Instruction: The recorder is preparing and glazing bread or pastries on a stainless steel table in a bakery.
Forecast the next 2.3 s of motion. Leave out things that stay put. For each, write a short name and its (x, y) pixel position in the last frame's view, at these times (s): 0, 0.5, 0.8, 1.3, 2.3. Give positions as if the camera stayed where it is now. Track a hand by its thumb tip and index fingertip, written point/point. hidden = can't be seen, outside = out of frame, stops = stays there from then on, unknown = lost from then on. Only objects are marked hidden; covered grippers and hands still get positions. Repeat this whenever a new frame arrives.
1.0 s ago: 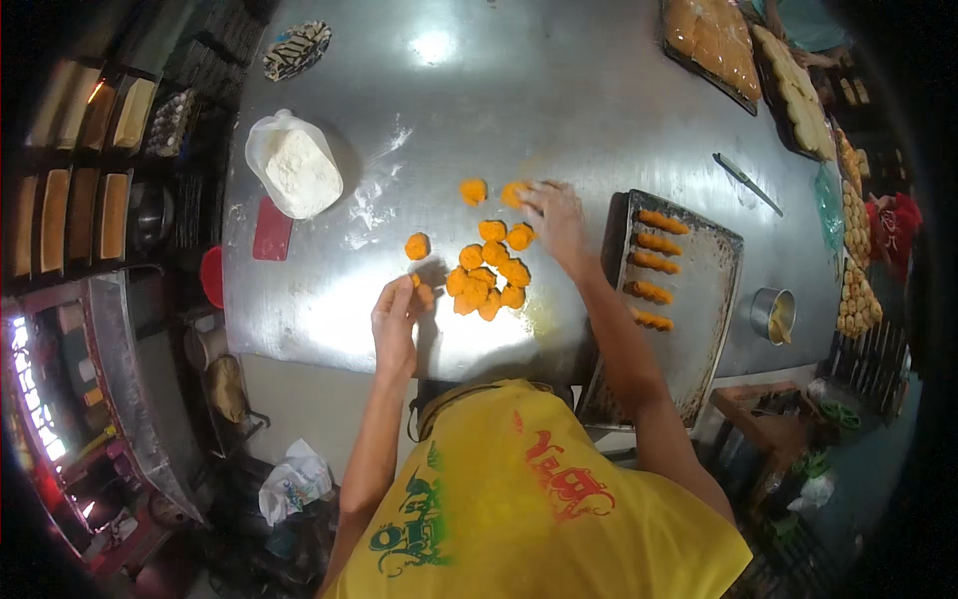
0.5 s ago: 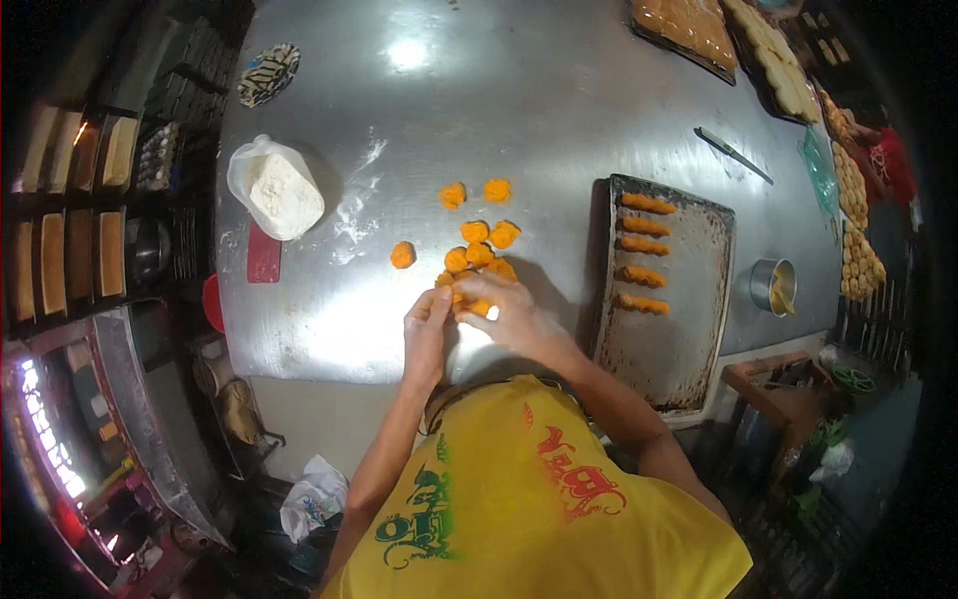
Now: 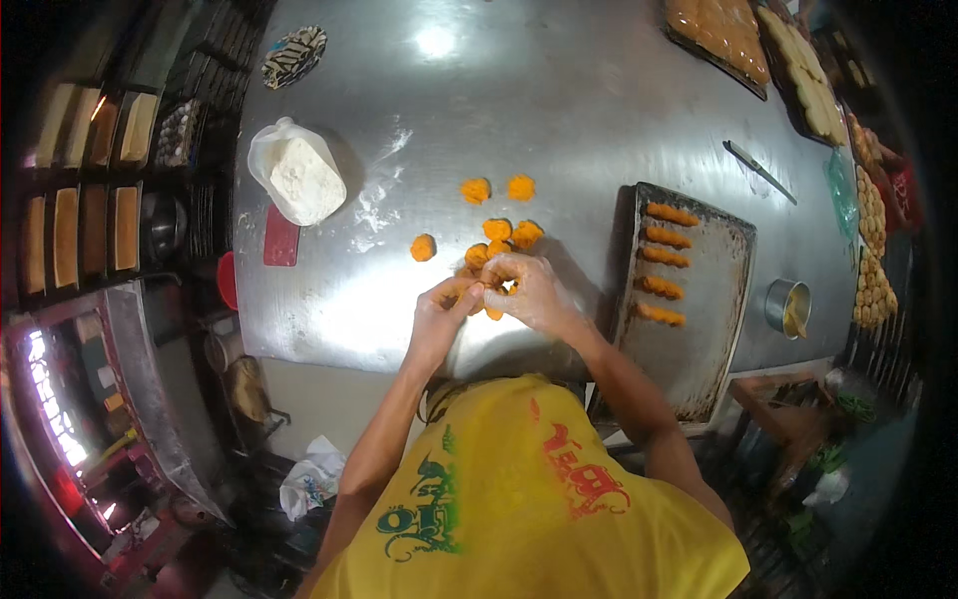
orange dough ball: (422, 247) (422, 247) (422, 247) (434, 252) (446, 225)
small orange dough scrap: (479, 283) (405, 250) hidden hidden hidden
left hand: (479, 287)/(481, 286) (415, 256)/(405, 243) (450, 280)/(433, 249) (451, 257)/(433, 235) (464, 276)/(437, 254)
right hand: (487, 293)/(490, 281) (509, 224)/(509, 211) (519, 241)/(511, 225) (489, 235)/(496, 217) (522, 264)/(531, 234)

